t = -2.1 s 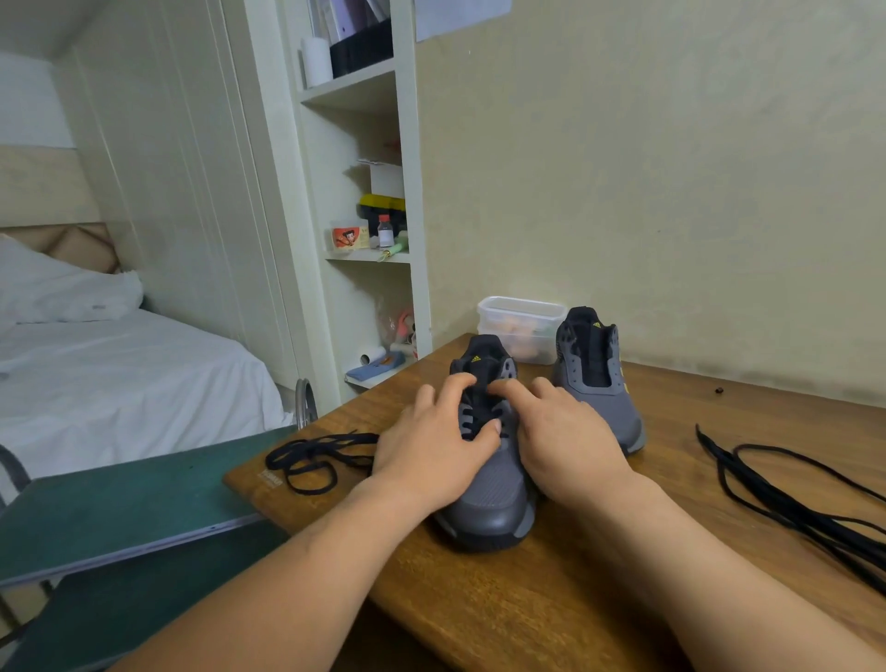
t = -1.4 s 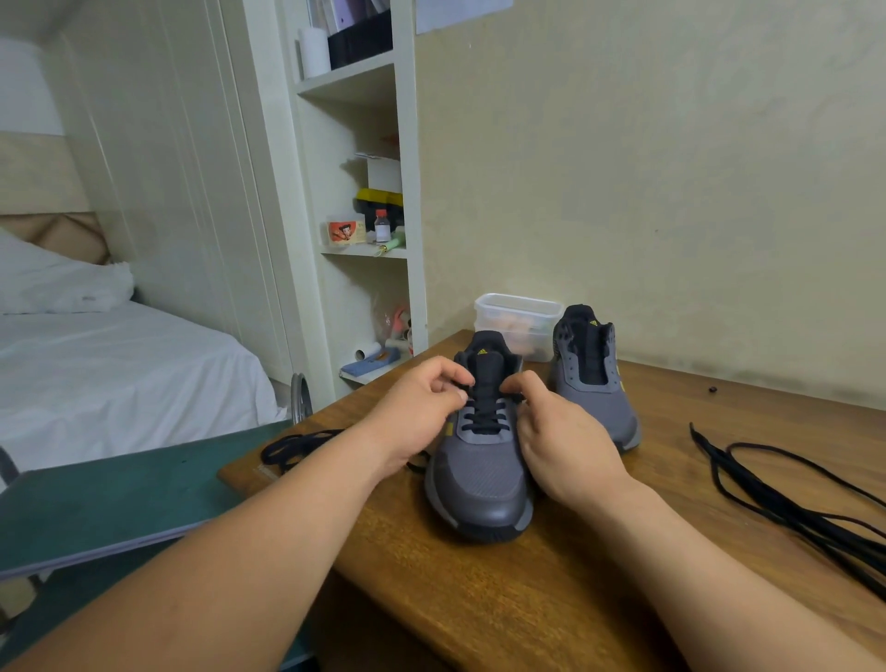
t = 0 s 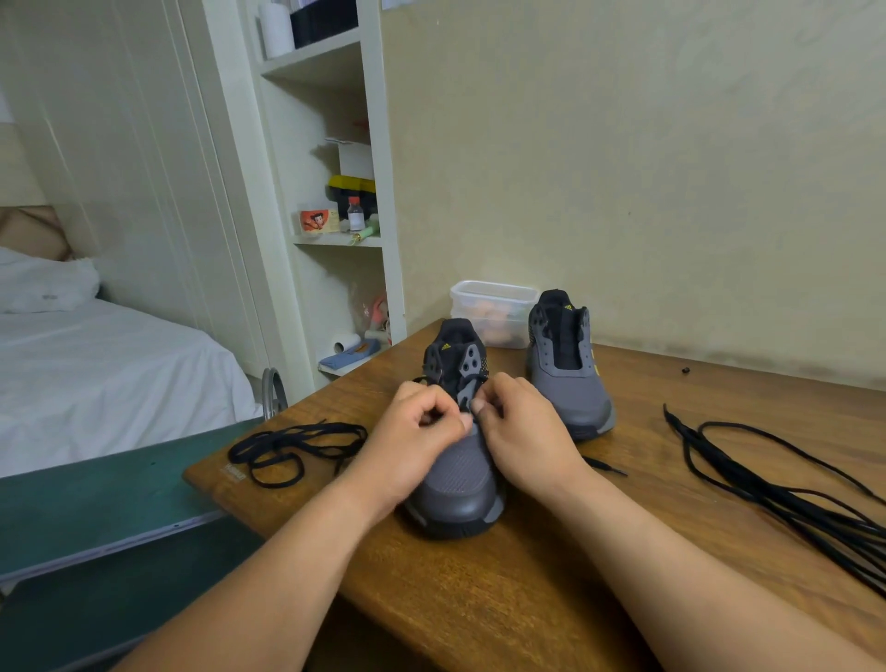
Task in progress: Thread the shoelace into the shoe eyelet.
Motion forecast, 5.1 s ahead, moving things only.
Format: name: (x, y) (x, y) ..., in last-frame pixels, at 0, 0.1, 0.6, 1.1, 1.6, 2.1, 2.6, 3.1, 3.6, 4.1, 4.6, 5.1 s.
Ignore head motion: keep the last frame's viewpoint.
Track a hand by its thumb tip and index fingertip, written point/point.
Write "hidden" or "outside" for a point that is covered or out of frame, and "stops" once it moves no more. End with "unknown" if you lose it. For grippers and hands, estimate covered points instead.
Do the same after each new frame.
black shoelace: (461, 402) (459, 415) (464, 416) (481, 407) (477, 414) (475, 413) (462, 410) (483, 422) (453, 416) (449, 411) stops
left hand: (467, 422)/(456, 431) (469, 433)/(457, 433) (471, 432)/(446, 400) (472, 428)/(433, 387) (470, 426)/(432, 381) (470, 426)/(431, 380) (470, 425)/(431, 383) (469, 421)/(430, 382) (436, 377)/(428, 409) (441, 390)/(438, 409) (450, 375)/(435, 411) (420, 395)/(419, 411)
right hand: (478, 392)/(482, 407) (478, 380)/(489, 408) (466, 408)/(493, 420) (467, 378)/(496, 401) (473, 385)/(500, 402) (463, 386)/(492, 412) (458, 397)/(488, 412) (474, 382)/(500, 399) (462, 398)/(481, 402) (460, 397)/(481, 402) (463, 398)/(469, 383) (471, 399)/(451, 382)

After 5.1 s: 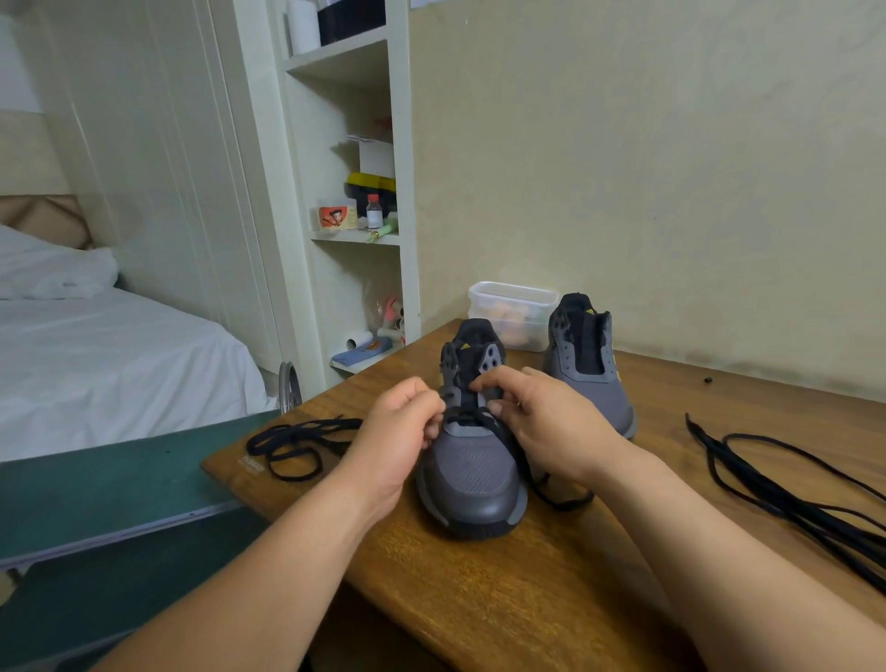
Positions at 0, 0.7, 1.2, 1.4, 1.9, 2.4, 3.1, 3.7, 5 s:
left hand: (442, 393)/(442, 410) (468, 380)/(464, 415) (418, 364)/(414, 378) (464, 364)/(434, 384) (448, 380)/(428, 403) (424, 360)/(423, 376) (438, 384)/(427, 395) (465, 407)/(464, 387) (491, 437)/(458, 366)
right hand: (492, 400)/(472, 382) (492, 399)/(472, 382) (491, 399)/(468, 381) (491, 398)/(468, 383) (491, 399)/(481, 377) (498, 407)/(515, 412) (492, 397)/(519, 421) (507, 390)/(501, 386) (482, 398)/(511, 422)

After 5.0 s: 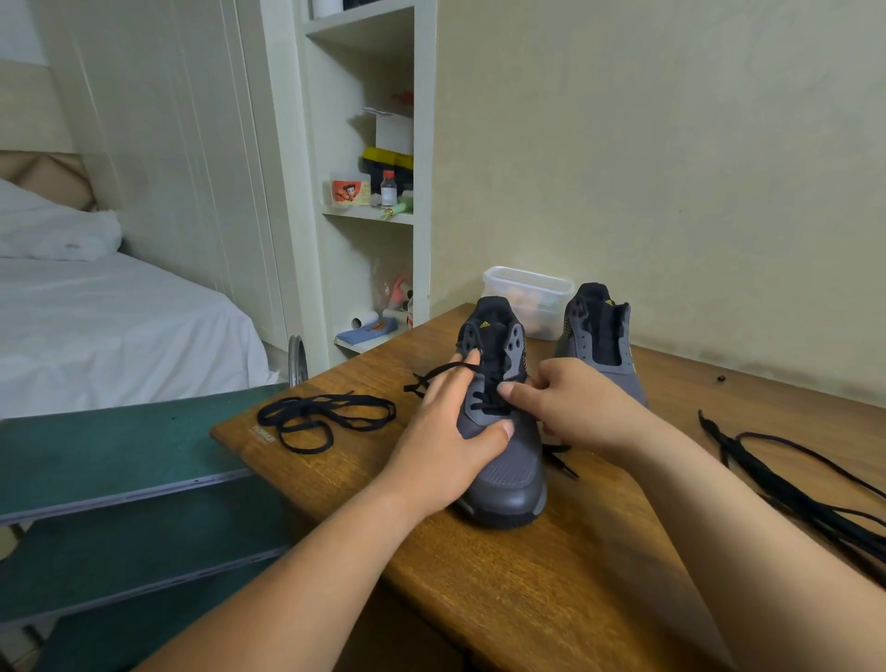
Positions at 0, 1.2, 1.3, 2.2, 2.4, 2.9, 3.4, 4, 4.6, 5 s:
black shoelace: (493, 394) (515, 390) (498, 393) (549, 377) (537, 411) (534, 414) (542, 415) (554, 443) (548, 441) (558, 444)
right hand: (501, 381)/(529, 407) (524, 335)/(533, 393) (506, 367)/(533, 402) (576, 311)/(585, 323) (526, 373)/(555, 400) (525, 383)/(555, 407) (541, 378)/(565, 387) (483, 388)/(511, 399) (461, 374)/(488, 394) (468, 377)/(506, 402)

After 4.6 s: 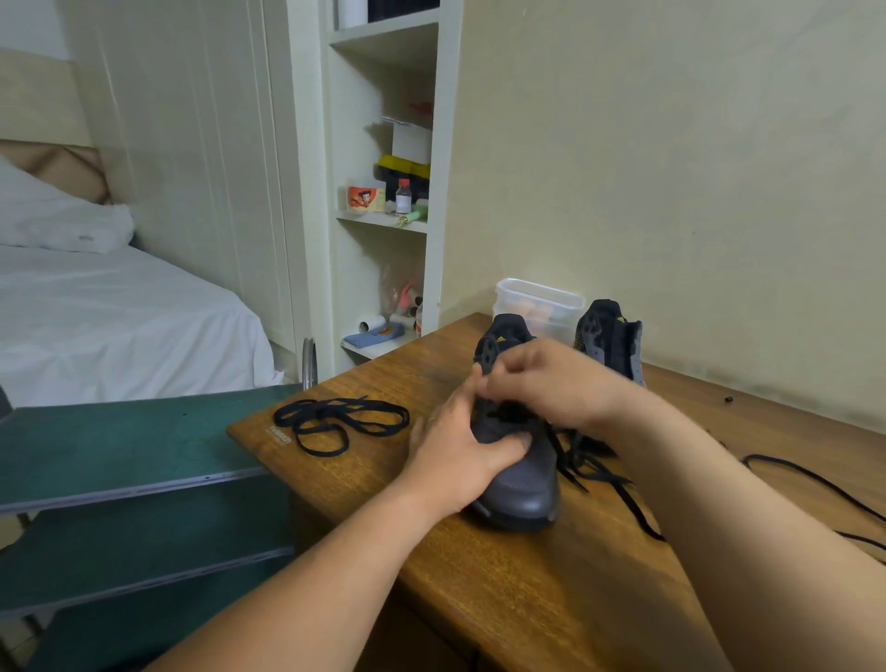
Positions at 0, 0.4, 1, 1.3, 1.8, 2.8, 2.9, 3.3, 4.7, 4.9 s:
black shoelace: (565, 454) (574, 458) (544, 416) (510, 413) (511, 412) (458, 427) (468, 434) (511, 413) (515, 422) (555, 421)
left hand: (532, 428)/(482, 355) (529, 430)/(477, 357) (473, 383)/(491, 379) (513, 391)/(491, 407) (497, 389)/(475, 411) (457, 363)/(447, 367) (492, 373)/(464, 383) (484, 380)/(478, 387) (529, 445)/(488, 372) (531, 441)/(490, 373)
right hand: (480, 385)/(506, 406) (486, 388)/(522, 414) (541, 396)/(552, 406) (515, 432)/(522, 372) (516, 430)/(524, 374) (520, 423)/(522, 376) (535, 405)/(537, 385) (562, 411)/(561, 416) (529, 407)/(550, 435) (557, 399)/(565, 421)

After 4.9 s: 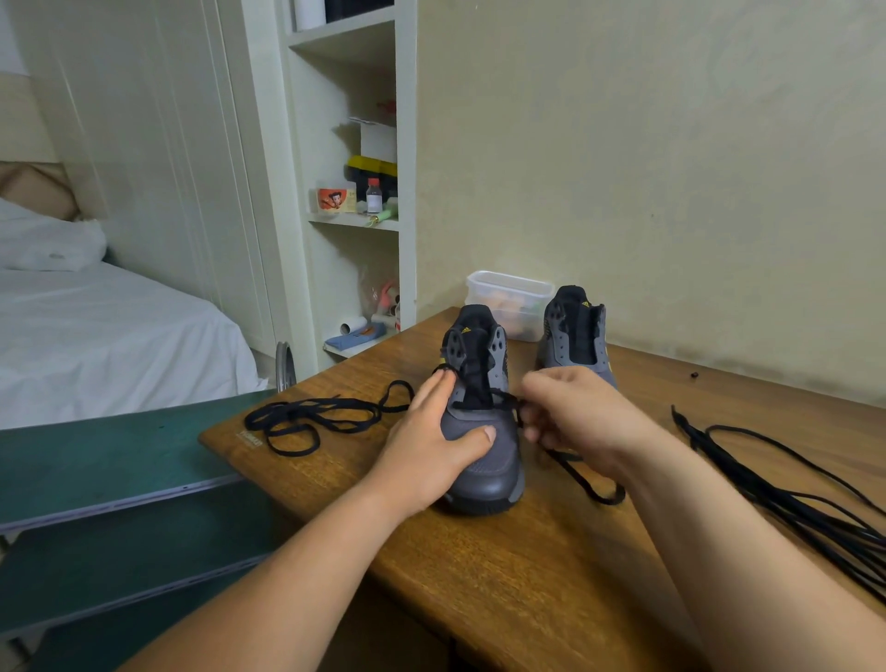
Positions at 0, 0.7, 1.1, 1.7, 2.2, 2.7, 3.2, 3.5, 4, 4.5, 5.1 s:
black shoelace: (515, 405) (520, 415) (491, 410) (510, 421) (532, 428) (534, 429) (534, 471) (478, 410) (415, 420) (392, 414) (416, 426)
left hand: (494, 427)/(455, 363) (494, 428)/(456, 363) (493, 427)/(455, 362) (491, 428)/(454, 361) (494, 427)/(456, 362) (495, 428)/(456, 361) (486, 410)/(459, 381) (473, 383)/(453, 415) (409, 386)/(408, 392) (377, 335)/(385, 340) (426, 348)/(406, 374)
right hand: (516, 383)/(523, 404) (504, 367)/(519, 398) (488, 398)/(519, 425) (494, 394)/(519, 413) (517, 360)/(528, 378) (514, 379)/(526, 399) (499, 382)/(515, 391) (492, 394)/(517, 410) (489, 402)/(512, 418) stops

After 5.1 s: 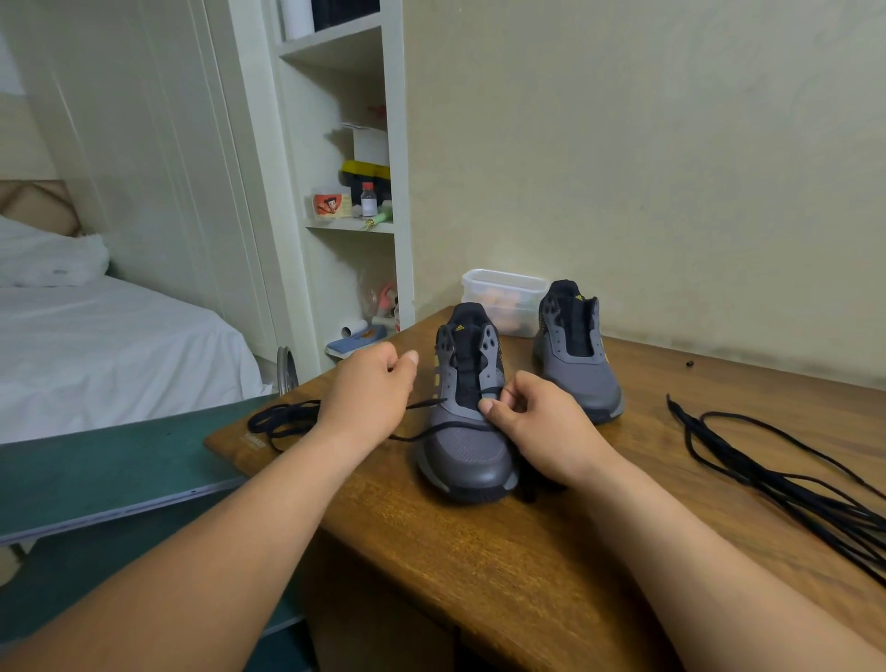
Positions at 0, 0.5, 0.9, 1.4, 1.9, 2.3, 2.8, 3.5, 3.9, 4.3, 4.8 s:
black shoelace: (413, 423) (406, 412) (393, 417) (394, 431) (400, 436) (402, 444) (487, 426) (477, 436) (341, 339) (324, 405) (231, 407)
black shoelace: (284, 418) (284, 418) (284, 418) (284, 418) (284, 418) (284, 418) (284, 418) (284, 418) (284, 418) (287, 429) (146, 456)
left hand: (420, 346)/(402, 372) (399, 354)/(394, 367) (377, 353)/(382, 358) (388, 356)/(392, 362) (409, 373)/(407, 393) (420, 355)/(417, 380) (428, 402)/(426, 407) (392, 464)/(399, 461) (323, 355)/(324, 345) (313, 425)/(320, 391) (233, 428)/(245, 395)
right hand: (484, 398)/(507, 411) (482, 398)/(505, 412) (484, 398)/(505, 411) (483, 398)/(508, 412) (482, 399)/(505, 412) (482, 398)/(505, 411) (538, 414)/(531, 431) (534, 496)/(554, 501) (341, 333)/(345, 346) (314, 440)/(320, 390) (238, 410)/(225, 407)

